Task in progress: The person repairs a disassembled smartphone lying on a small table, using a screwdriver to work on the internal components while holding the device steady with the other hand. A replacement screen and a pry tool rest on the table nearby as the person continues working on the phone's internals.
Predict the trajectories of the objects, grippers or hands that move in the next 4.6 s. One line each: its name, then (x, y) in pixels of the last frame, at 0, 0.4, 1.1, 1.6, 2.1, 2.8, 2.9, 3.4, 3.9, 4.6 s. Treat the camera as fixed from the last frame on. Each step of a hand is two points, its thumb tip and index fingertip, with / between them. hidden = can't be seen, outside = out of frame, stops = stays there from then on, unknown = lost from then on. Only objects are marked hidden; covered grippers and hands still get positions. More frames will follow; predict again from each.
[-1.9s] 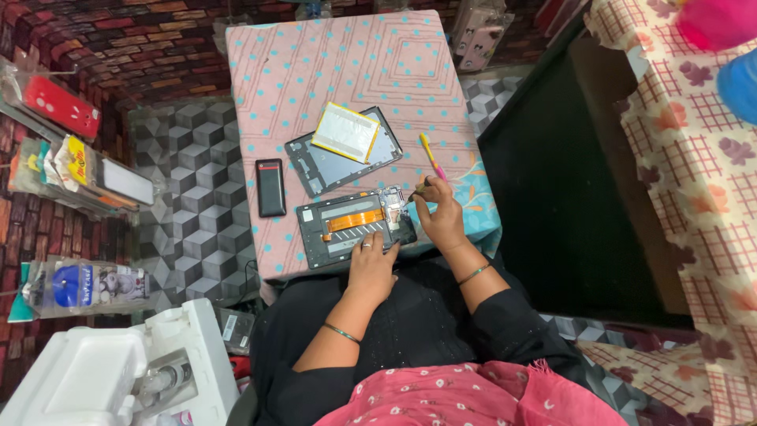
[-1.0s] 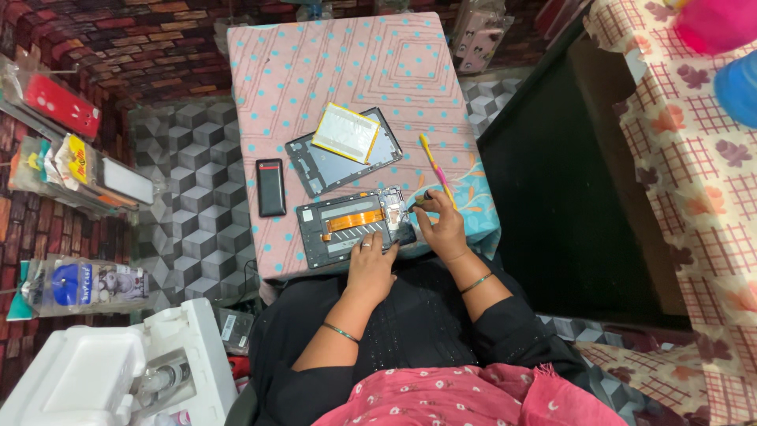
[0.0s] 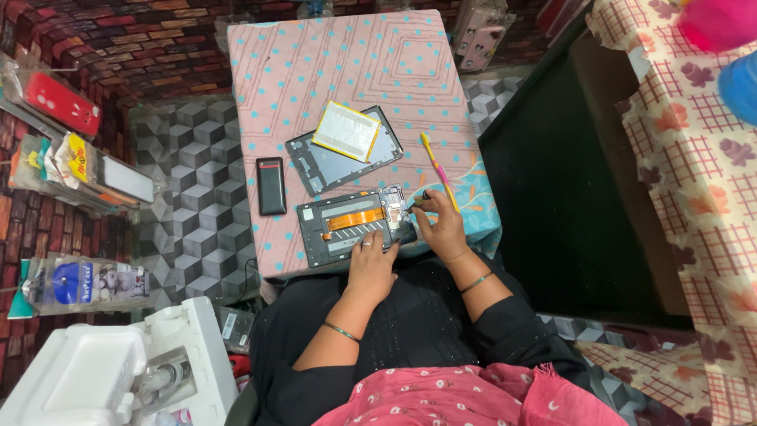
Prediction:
small black and green screwdriver: (419, 201) (421, 199) (420, 198) (418, 197) (414, 190) stops
right hand: (414, 210)/(430, 191) (418, 207)/(437, 183) (418, 203)/(434, 182) (415, 204)/(430, 182) (412, 195)/(423, 174) (408, 194)/(416, 175) (406, 193)/(416, 178) (411, 195)/(422, 179) stops

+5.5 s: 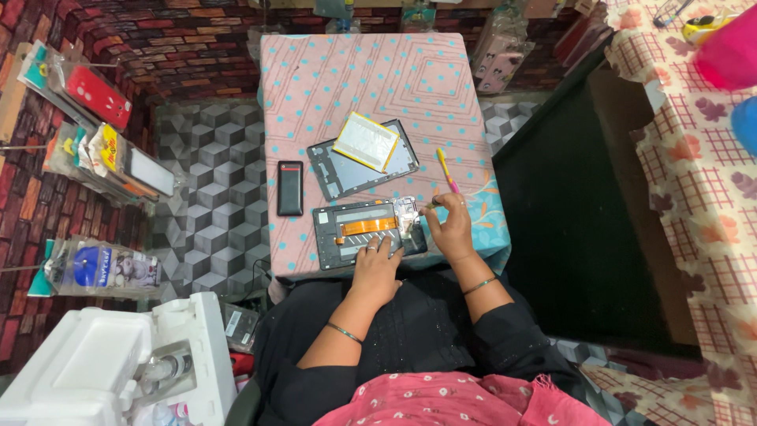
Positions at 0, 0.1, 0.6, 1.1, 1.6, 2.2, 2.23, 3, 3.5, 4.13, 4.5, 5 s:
right hand: (424, 209)/(439, 198) (424, 210)/(439, 197) (429, 212)/(438, 193) (425, 210)/(437, 195) (420, 210)/(436, 196) (425, 212)/(440, 196) (425, 212)/(439, 196) (422, 210)/(442, 198) (443, 210)/(458, 203) (432, 213)/(450, 203) stops

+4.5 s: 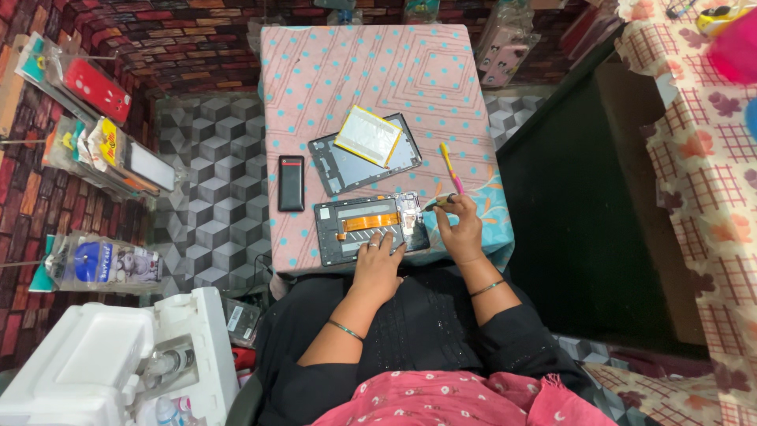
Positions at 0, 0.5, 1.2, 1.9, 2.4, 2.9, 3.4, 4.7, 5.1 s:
small black and green screwdriver: (434, 205) (432, 205) (428, 202) (425, 202) (423, 203) (423, 203) (425, 201) (449, 193) (428, 204)
right hand: (437, 210)/(455, 199) (434, 210)/(452, 199) (427, 207)/(442, 190) (421, 203)/(438, 190) (421, 206)/(437, 191) (417, 205)/(433, 193) (418, 204)/(437, 190) (444, 200)/(469, 182) (424, 214)/(440, 187)

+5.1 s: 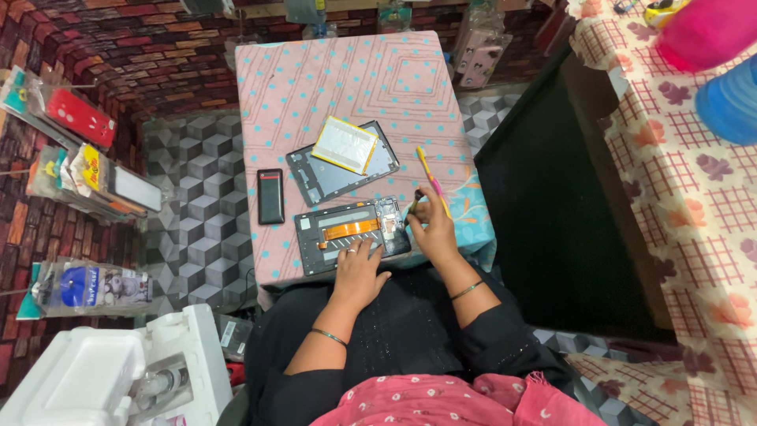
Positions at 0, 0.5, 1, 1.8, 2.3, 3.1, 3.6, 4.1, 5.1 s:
small black and green screwdriver: (413, 207) (418, 227) (445, 210) (427, 223) (426, 223) (426, 221) (443, 211) (428, 206) (406, 164)
right hand: (410, 218)/(423, 190) (415, 232)/(426, 208) (443, 218)/(463, 192) (427, 226)/(445, 196) (426, 225)/(444, 197) (425, 225)/(442, 196) (445, 213)/(473, 189) (426, 211)/(452, 188) (403, 163)/(430, 138)

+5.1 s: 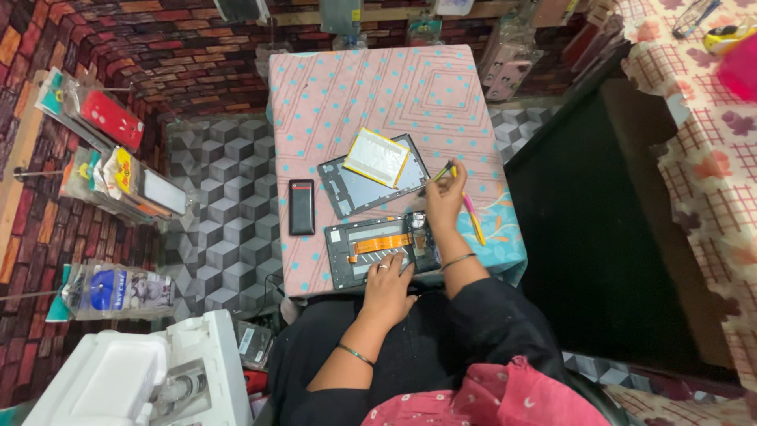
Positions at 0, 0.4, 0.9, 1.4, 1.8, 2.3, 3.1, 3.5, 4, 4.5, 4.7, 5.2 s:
small black and green screwdriver: (436, 179) (445, 201) (447, 214) stops
left hand: (414, 300)/(412, 265) (415, 299)/(411, 262) (415, 297)/(413, 261) (411, 291)/(412, 261) (418, 298)/(414, 262) (413, 295)/(410, 258) (409, 297)/(407, 258) (409, 298)/(407, 259) (410, 298)/(407, 259) (409, 297)/(407, 258) (407, 291)/(403, 258) (401, 279)/(400, 267)
right hand: (428, 175)/(457, 151) (445, 207)/(446, 181) (383, 196)/(386, 192) (381, 191)/(382, 192) (418, 200)/(421, 198) (445, 250)/(447, 248) (446, 259)/(445, 256) (443, 261)/(442, 257) (436, 263)/(435, 260) stops

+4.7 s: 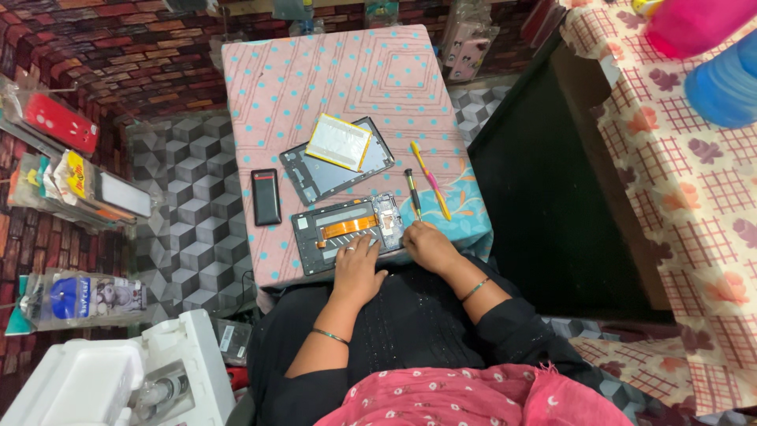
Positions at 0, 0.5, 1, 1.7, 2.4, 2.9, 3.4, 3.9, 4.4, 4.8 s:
left hand: (385, 274)/(378, 242) (378, 263)/(376, 251) (377, 263)/(376, 249) (375, 261)/(375, 251) (373, 256)/(372, 253) (374, 263)/(373, 255) stops

